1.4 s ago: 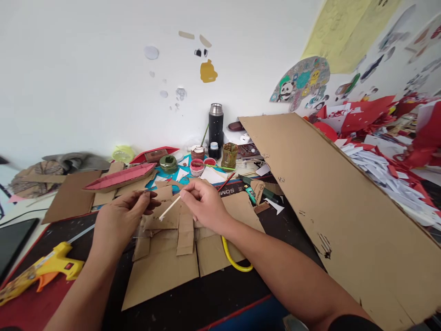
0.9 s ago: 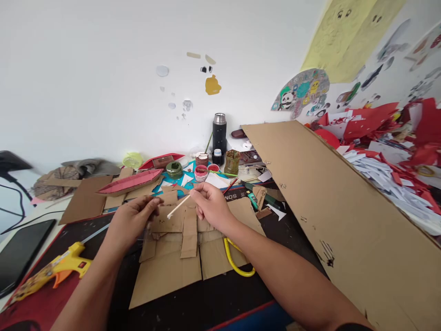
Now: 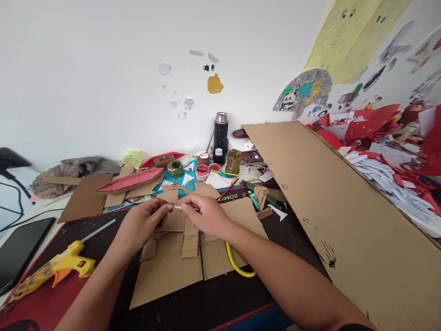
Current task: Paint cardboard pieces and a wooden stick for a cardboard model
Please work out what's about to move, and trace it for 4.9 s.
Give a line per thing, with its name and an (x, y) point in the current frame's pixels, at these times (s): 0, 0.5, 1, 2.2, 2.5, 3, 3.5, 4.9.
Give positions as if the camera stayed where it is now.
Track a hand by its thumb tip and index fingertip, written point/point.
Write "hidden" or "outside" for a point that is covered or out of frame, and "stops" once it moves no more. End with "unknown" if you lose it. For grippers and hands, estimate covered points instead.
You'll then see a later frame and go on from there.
thin wooden stick: (178, 208) (178, 201) (178, 203) (177, 207) (177, 205) (175, 205) (176, 204) (168, 220)
left hand: (176, 203)/(165, 217) (177, 202)/(175, 203) (172, 204)/(173, 204) (172, 204)/(170, 211) (171, 203)/(169, 209) (173, 205)/(173, 207) (169, 205)/(169, 206) (148, 196)/(152, 202)
right hand: (181, 204)/(182, 209) (179, 202)/(179, 206) (179, 206)/(179, 209) (178, 209)/(179, 213) (178, 207)/(179, 211) (177, 207)/(179, 212) (178, 205)/(180, 210) (170, 219)/(176, 225)

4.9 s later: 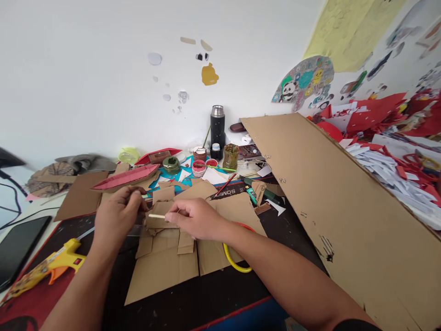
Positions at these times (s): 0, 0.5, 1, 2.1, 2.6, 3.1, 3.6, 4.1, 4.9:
thin wooden stick: (161, 217) (168, 206) (167, 205) (185, 203) (182, 208) (181, 206) (178, 199) (178, 196) (171, 192)
left hand: (141, 193)/(145, 199) (119, 187)/(120, 206) (155, 198)/(156, 197) (189, 212)/(184, 221) (188, 223)/(185, 187) (185, 219)/(184, 187) (176, 207)/(173, 197) (172, 204)/(164, 215) (163, 195)/(161, 208)
right hand: (163, 216)/(170, 222) (170, 206)/(173, 212) (169, 206)/(172, 211) (176, 188)/(182, 196) (169, 197)/(180, 203) (171, 191)/(181, 200) (178, 184)/(186, 193) (181, 182)/(187, 190) (179, 187)/(182, 193)

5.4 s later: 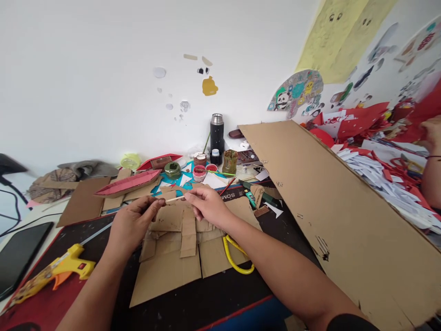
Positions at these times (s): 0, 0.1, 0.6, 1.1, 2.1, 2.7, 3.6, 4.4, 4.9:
thin wooden stick: (175, 200) (173, 198) (187, 187) (202, 185) (181, 199) stops
left hand: (163, 199)/(159, 210) (160, 197)/(155, 211) (190, 222)/(190, 205) (187, 224)/(185, 212) (173, 204)/(174, 204) (175, 206)/(175, 208) stops
right hand: (183, 195)/(182, 201) (183, 194)/(182, 200) (196, 184)/(194, 186) (208, 184)/(207, 186) (191, 194)/(189, 196) (190, 190)/(188, 193) (189, 189)/(187, 193) (189, 187)/(190, 195) (190, 186)/(194, 194)

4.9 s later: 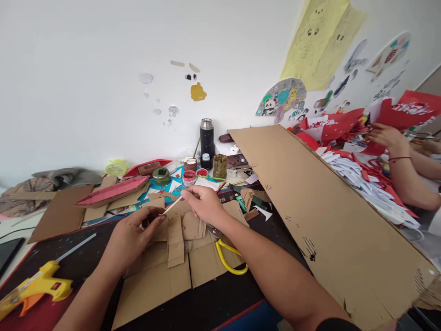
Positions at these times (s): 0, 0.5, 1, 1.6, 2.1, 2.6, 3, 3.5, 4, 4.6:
left hand: (164, 216)/(164, 215) (167, 216)/(167, 222) (168, 219)/(168, 223) (171, 221)/(170, 223) (170, 221)/(169, 226) (170, 221)/(170, 226) (168, 220)/(166, 226) (169, 220)/(168, 227) (172, 222)/(172, 229) (172, 223)/(170, 226)

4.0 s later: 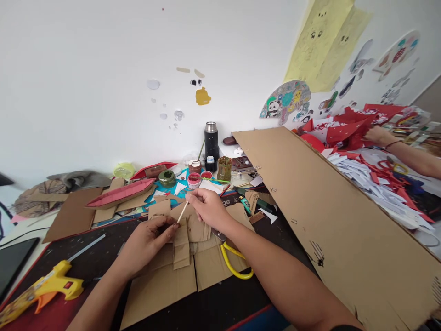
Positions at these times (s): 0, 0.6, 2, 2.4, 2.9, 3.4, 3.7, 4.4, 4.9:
left hand: (178, 224)/(178, 231) (178, 225)/(175, 228) (175, 222)/(170, 230) (178, 223)/(171, 229) (182, 225)/(179, 236) (177, 221)/(172, 232) (175, 219)/(172, 231) (176, 217)/(176, 221) (180, 222)/(173, 228)

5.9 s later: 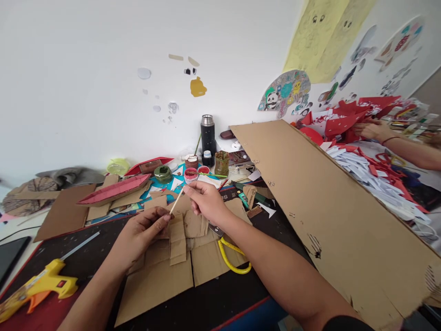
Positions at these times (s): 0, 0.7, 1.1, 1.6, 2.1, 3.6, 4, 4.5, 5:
thin wooden stick: (176, 202) (174, 203) (173, 203) (174, 202) (176, 205) (161, 195) (162, 196) stops
green paintbrush: (216, 177) (216, 177) (216, 177) (216, 177) (216, 177) (214, 173) (210, 172) (201, 167) (202, 171)
left hand: (173, 215)/(170, 222) (169, 212)/(164, 225) (168, 212)/(163, 219) (172, 215)/(166, 216) (175, 216)/(171, 221) (160, 204)/(155, 217) (160, 205)/(156, 217) (160, 207)/(157, 218) (161, 205)/(161, 217)
right hand: (182, 187)/(183, 193) (178, 187)/(182, 194) (175, 189)/(181, 196) (177, 192)/(178, 196) (174, 191)/(178, 199) (225, 170)/(224, 178) (208, 168)/(210, 174) (203, 158)/(202, 173) (197, 167)/(195, 178)

